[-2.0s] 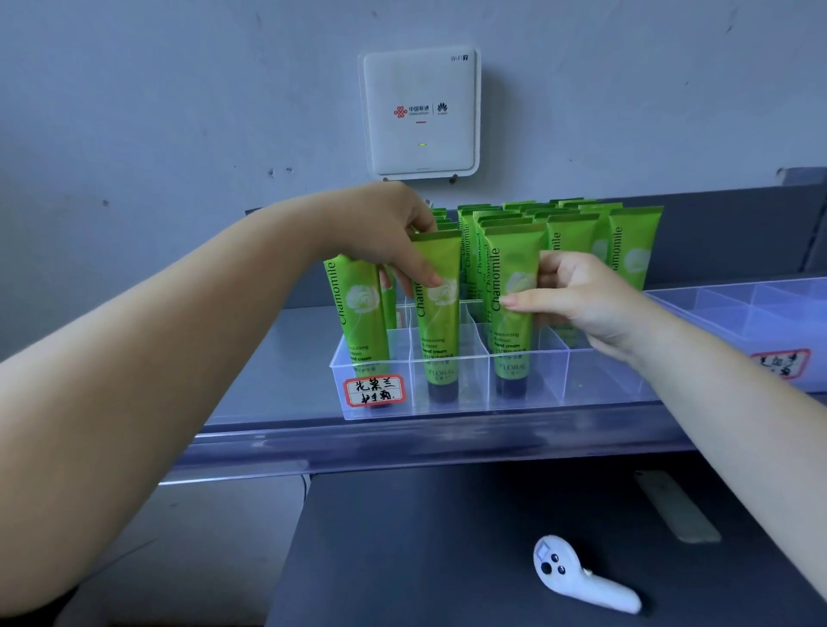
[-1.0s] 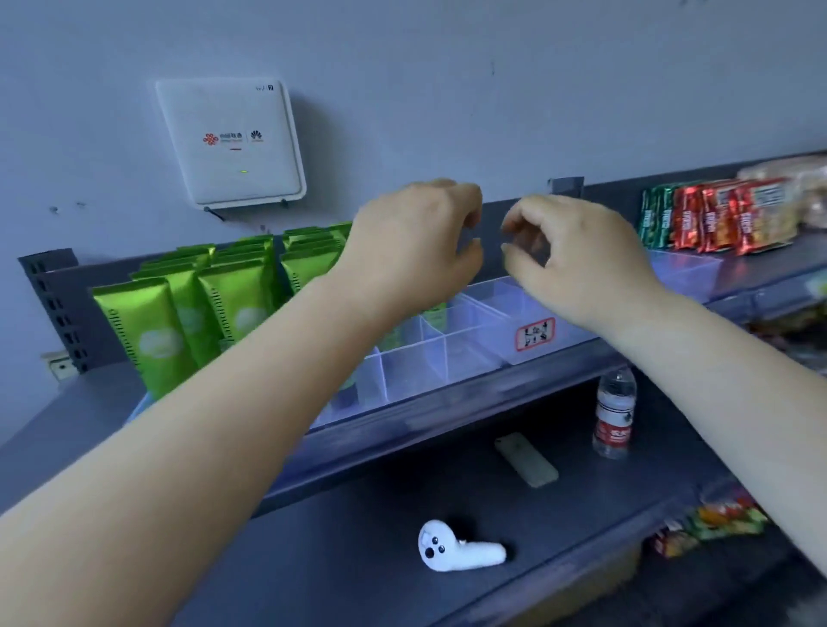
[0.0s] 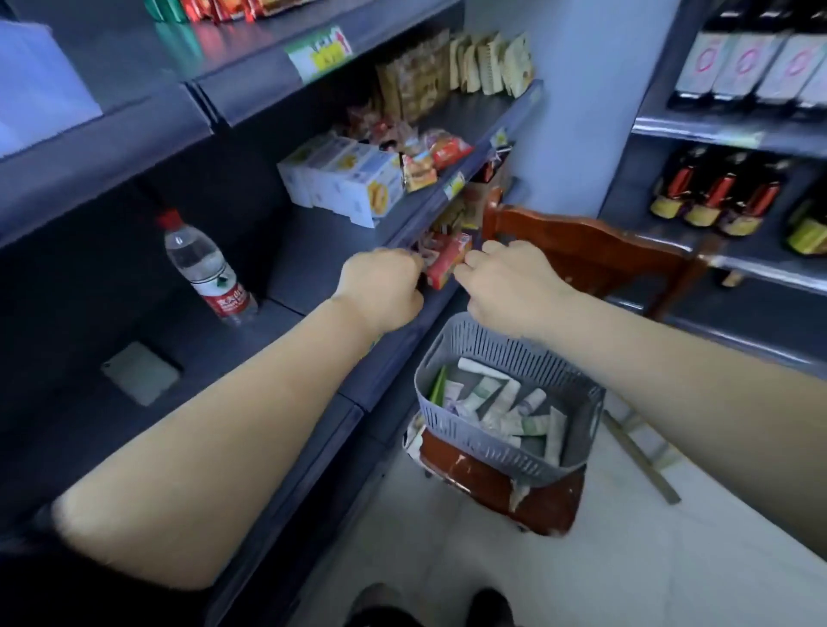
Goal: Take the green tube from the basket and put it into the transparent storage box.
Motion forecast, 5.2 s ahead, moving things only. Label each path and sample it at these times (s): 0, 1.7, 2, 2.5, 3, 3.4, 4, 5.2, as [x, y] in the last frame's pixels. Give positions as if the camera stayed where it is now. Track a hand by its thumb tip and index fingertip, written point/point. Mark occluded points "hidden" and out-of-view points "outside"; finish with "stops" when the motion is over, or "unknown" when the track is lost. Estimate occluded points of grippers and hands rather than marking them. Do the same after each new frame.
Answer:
green chamomile tube: [438, 387] [445, 389] [444, 394] [467, 398] [466, 387] [451, 326] [155, 176] hidden
green chamomile tube: hidden [453, 391] [468, 390] [481, 391] [483, 377] [482, 316] [238, 97] hidden
left hand: [412, 281]/[407, 274] [438, 391]/[435, 398] [441, 396]/[436, 402] [462, 403]/[458, 404] [464, 387]/[460, 384] [452, 336]/[449, 328] [189, 193]/[184, 184] unknown
right hand: [482, 299]/[480, 283] [452, 390]/[453, 396] [467, 389]/[467, 389] [478, 386]/[479, 387] [483, 373]/[481, 374] [482, 312]/[477, 309] [256, 100]/[244, 106] unknown

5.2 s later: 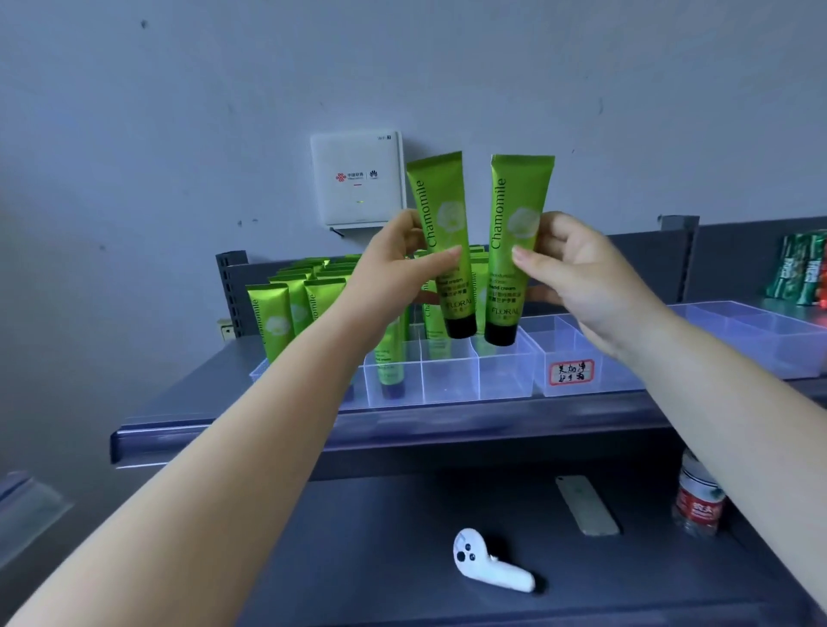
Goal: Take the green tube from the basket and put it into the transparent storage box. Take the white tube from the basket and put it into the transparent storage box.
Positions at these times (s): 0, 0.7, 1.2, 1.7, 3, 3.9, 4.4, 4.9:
green chamomile tube: [445, 246] [457, 280] [460, 317] [453, 327] [457, 309] stops
green chamomile tube: [513, 248] [516, 276] [506, 309] [502, 323] stops
left hand: [456, 247]/[451, 225] [464, 275]/[454, 255] [466, 316]/[445, 302] [459, 324]/[438, 316] [535, 251]/[544, 232] outside outside outside
right hand: [509, 247]/[504, 229] [509, 279]/[505, 257] [501, 314]/[495, 296] [498, 329]/[491, 309] [600, 255]/[596, 257] outside outside outside

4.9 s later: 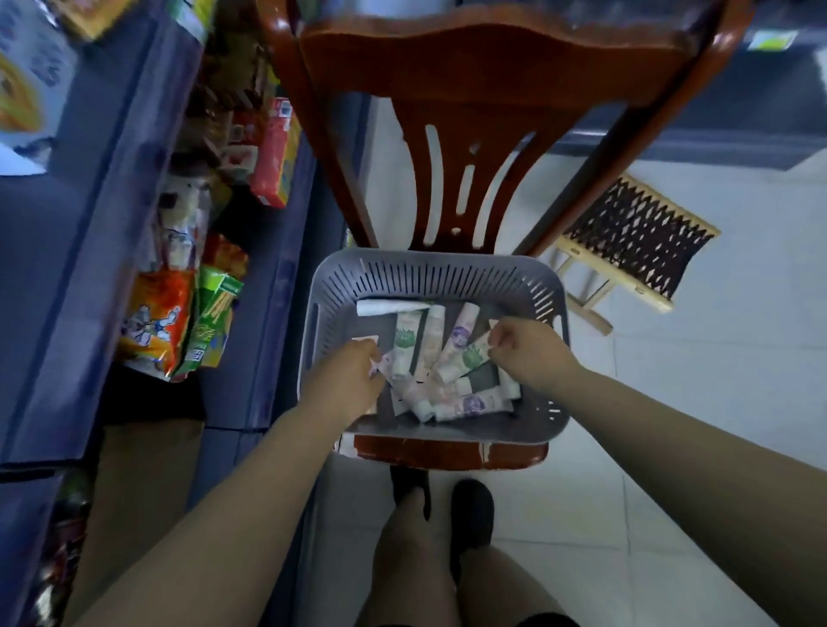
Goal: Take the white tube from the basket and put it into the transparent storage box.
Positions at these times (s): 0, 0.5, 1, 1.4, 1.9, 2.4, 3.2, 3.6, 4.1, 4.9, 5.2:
white tube with green aloe print: [404, 341] [404, 341] [408, 350] [403, 330] [200, 193] hidden hidden hidden hidden hidden hidden
white tube with green aloe print: [468, 358] [468, 358] [469, 358] [456, 334] [389, 172] hidden hidden hidden hidden hidden hidden
left hand: [378, 370]/[378, 359] [399, 358]/[394, 354] [415, 347]/[406, 343] [412, 331]/[401, 320] [250, 223]/[172, 160] unknown
right hand: [494, 345]/[492, 348] [461, 360]/[471, 366] [456, 355]/[465, 359] [442, 343]/[449, 333] [355, 224]/[356, 147] unknown

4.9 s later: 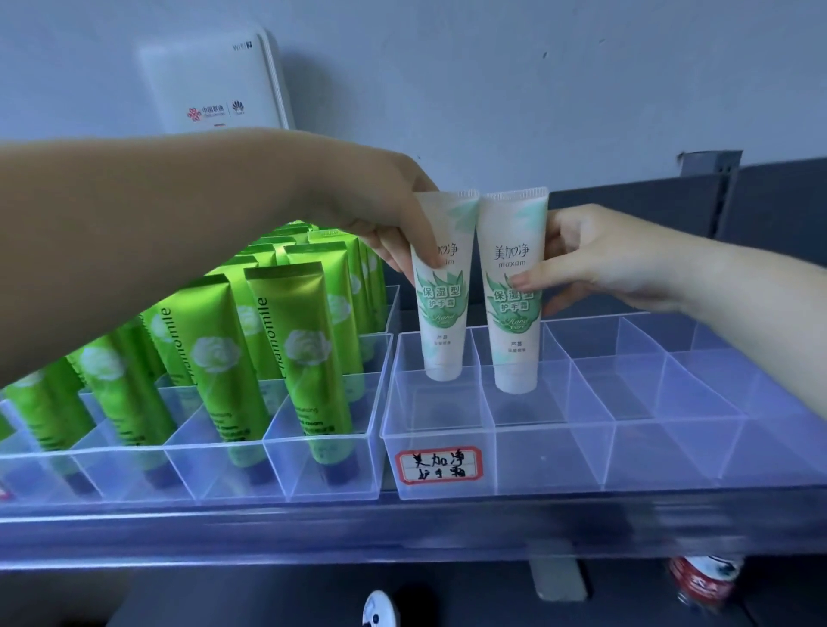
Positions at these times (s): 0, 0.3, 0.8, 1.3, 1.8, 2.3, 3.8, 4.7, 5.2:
white tube with green aloe print: [442, 287] [445, 312] [431, 319] [428, 320] [423, 321] [412, 310] stops
white tube with green aloe print: [514, 290] [517, 312] [516, 314] [513, 316] [510, 317] [509, 304] stops
left hand: [434, 266]/[448, 252] [435, 288]/[453, 267] [429, 293]/[439, 273] [428, 288]/[436, 272] [423, 288]/[430, 272] [462, 98]/[466, 110] unknown
right hand: [506, 287]/[493, 267] [508, 309]/[491, 288] [514, 310]/[496, 284] [514, 309]/[502, 285] [515, 303]/[493, 276] [577, 161]/[573, 147] unknown

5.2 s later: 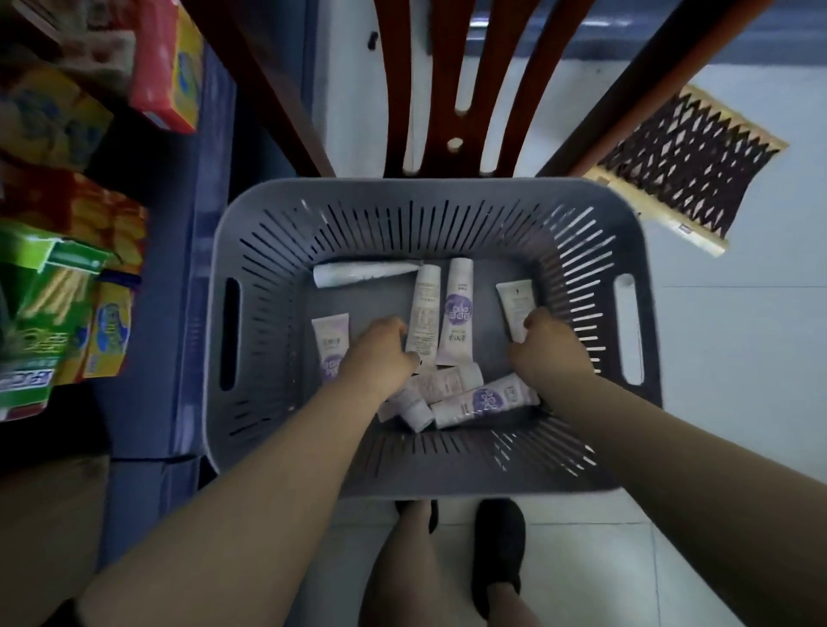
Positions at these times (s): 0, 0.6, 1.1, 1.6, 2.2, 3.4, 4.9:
white tube with green aloe print: [519, 317] [503, 326] [480, 313] outside hidden hidden hidden
left hand: [413, 350]/[407, 336] [436, 322]/[420, 307] [439, 304]/[419, 280] unknown
right hand: [517, 339]/[528, 324] [495, 327]/[509, 297] [472, 301]/[472, 293] unknown

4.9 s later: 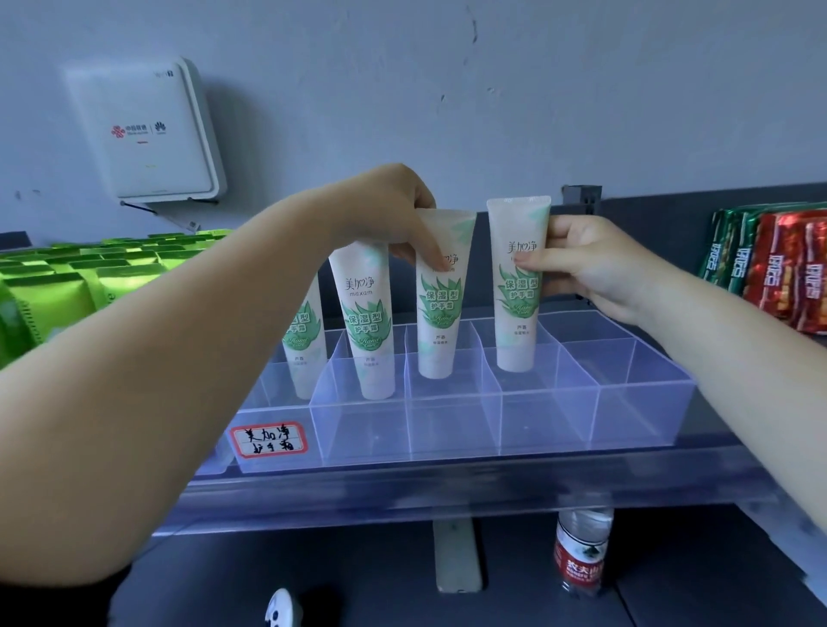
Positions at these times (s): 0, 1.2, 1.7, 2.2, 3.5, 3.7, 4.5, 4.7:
white tube with green aloe print: [441, 295] [447, 309] [440, 308] [434, 307] [427, 318] [427, 318] hidden hidden
white tube with green aloe print: [518, 284] [513, 306] [512, 306] [512, 306] [512, 312] [512, 312] hidden hidden
left hand: [449, 269]/[432, 248] [453, 287]/[455, 269] [447, 285]/[445, 267] [441, 285]/[434, 265] outside outside outside outside
right hand: [509, 260]/[500, 244] [503, 286]/[494, 262] [503, 289]/[496, 264] [511, 278]/[501, 251] outside unknown

